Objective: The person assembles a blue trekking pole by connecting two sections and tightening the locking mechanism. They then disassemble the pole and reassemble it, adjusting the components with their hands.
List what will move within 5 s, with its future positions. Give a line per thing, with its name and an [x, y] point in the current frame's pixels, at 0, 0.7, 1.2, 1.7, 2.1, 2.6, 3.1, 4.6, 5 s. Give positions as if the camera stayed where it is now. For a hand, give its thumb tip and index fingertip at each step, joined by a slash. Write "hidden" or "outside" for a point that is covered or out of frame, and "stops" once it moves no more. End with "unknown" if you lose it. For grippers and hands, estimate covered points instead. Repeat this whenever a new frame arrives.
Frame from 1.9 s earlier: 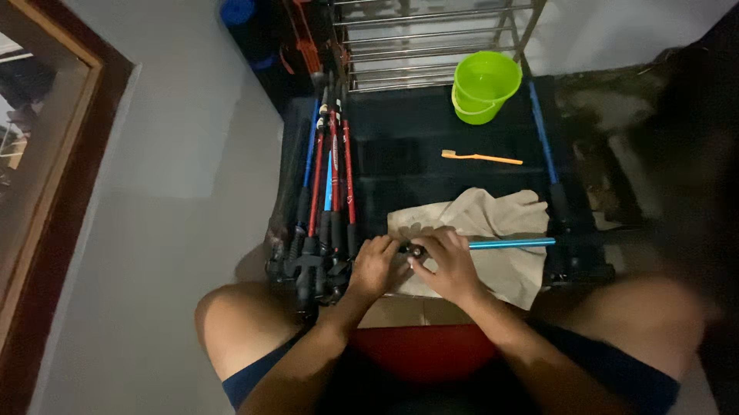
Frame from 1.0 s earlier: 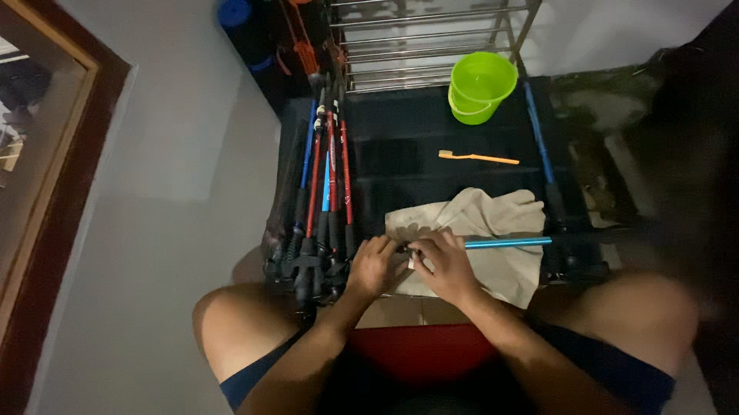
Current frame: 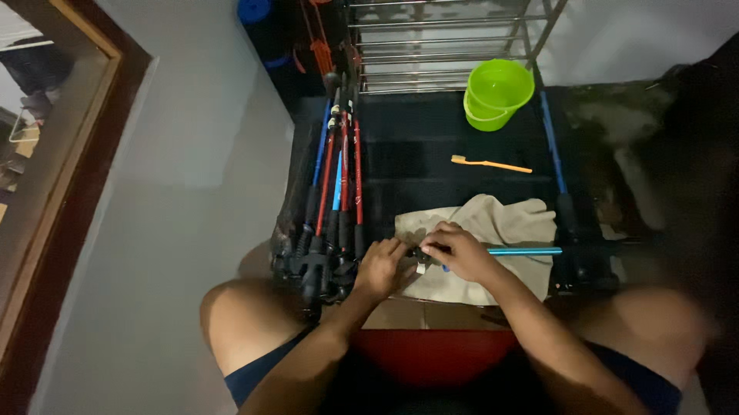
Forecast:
white lock lever with bolt: [420, 269] [420, 269] [420, 269] [419, 267] [419, 267] [421, 278] [423, 226] [419, 235] [419, 235]
left hand: [416, 270]/[406, 256] [415, 272]/[407, 252] [416, 270]/[409, 250] [407, 276]/[409, 252] [408, 259]/[407, 257] [407, 256]/[410, 253] [406, 259]/[409, 255] [427, 275]/[418, 250] [427, 273]/[414, 252]
right hand: [425, 247]/[423, 247] [413, 205]/[410, 199] [435, 267]/[437, 267] [425, 269]/[424, 269] [422, 268]/[420, 272] [421, 277]/[421, 284] [431, 228]/[427, 222] [446, 263]/[448, 252] [446, 263]/[442, 242]

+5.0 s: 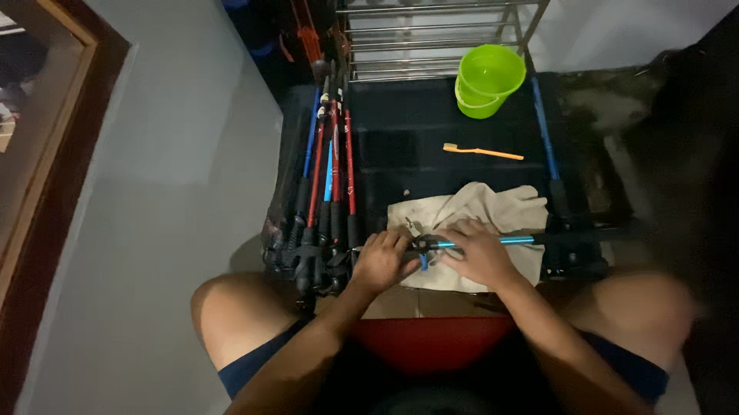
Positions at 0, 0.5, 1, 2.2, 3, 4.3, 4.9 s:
right hand: [438, 252]/[434, 231] [422, 246]/[422, 242] [419, 245]/[423, 243] [419, 246]/[421, 244] [421, 244]/[423, 237] stops

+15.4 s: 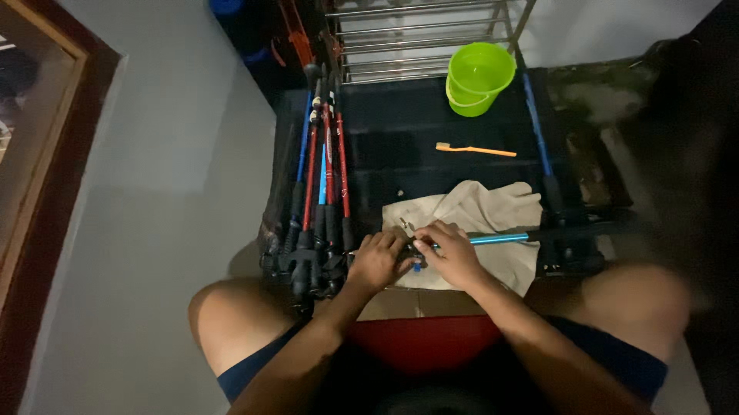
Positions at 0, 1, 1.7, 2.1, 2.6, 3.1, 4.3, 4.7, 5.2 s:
white lock lever with bolt: [405, 225] [405, 225] [405, 225] [405, 225] [405, 225] [406, 228] [409, 189] stops
left hand: [412, 262]/[402, 245] [415, 261]/[403, 243] [415, 262]/[402, 243] [415, 262]/[401, 241] [417, 262]/[400, 245] [416, 263]/[403, 242] [415, 263]/[406, 242] [413, 260]/[403, 242] [398, 256]/[409, 241]
right hand: [416, 241]/[415, 235] [415, 241]/[417, 240] [414, 228]/[422, 224] [411, 188]/[408, 181] [408, 194]/[405, 185] [411, 231]/[411, 227] [425, 273]/[427, 274] [415, 267]/[419, 263] [418, 263]/[424, 274]

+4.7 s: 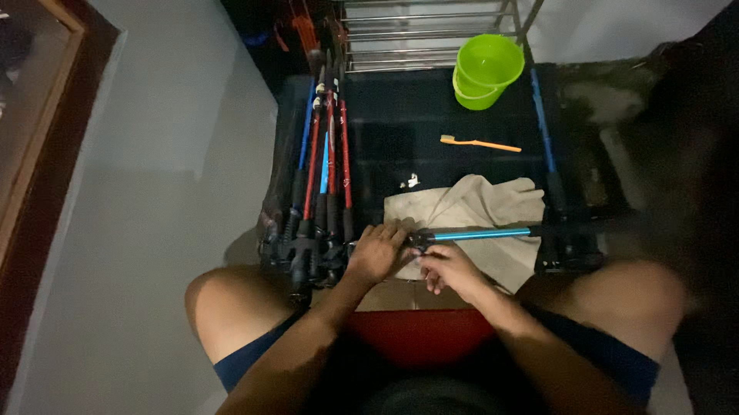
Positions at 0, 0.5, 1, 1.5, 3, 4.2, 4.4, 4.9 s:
light blue trekking pole: [493, 233] [495, 234] [495, 233] [493, 233] [529, 230] [512, 229] [512, 228] [503, 231]
blue lock lever with bolt: [420, 256] [427, 260] [431, 261] [405, 181] stops
left hand: [415, 252]/[406, 234] [401, 248]/[412, 234] [412, 247]/[409, 234] [411, 242]/[406, 235] [419, 248]/[407, 238] [389, 239]/[373, 233] [384, 241]/[368, 232] [398, 241]/[394, 225]
right hand: [417, 259]/[421, 256] [421, 256]/[427, 266] [426, 257]/[433, 268] [409, 183]/[415, 190] [442, 244]/[466, 237] [465, 238]/[482, 222] [467, 238]/[481, 224] [455, 240]/[468, 227]

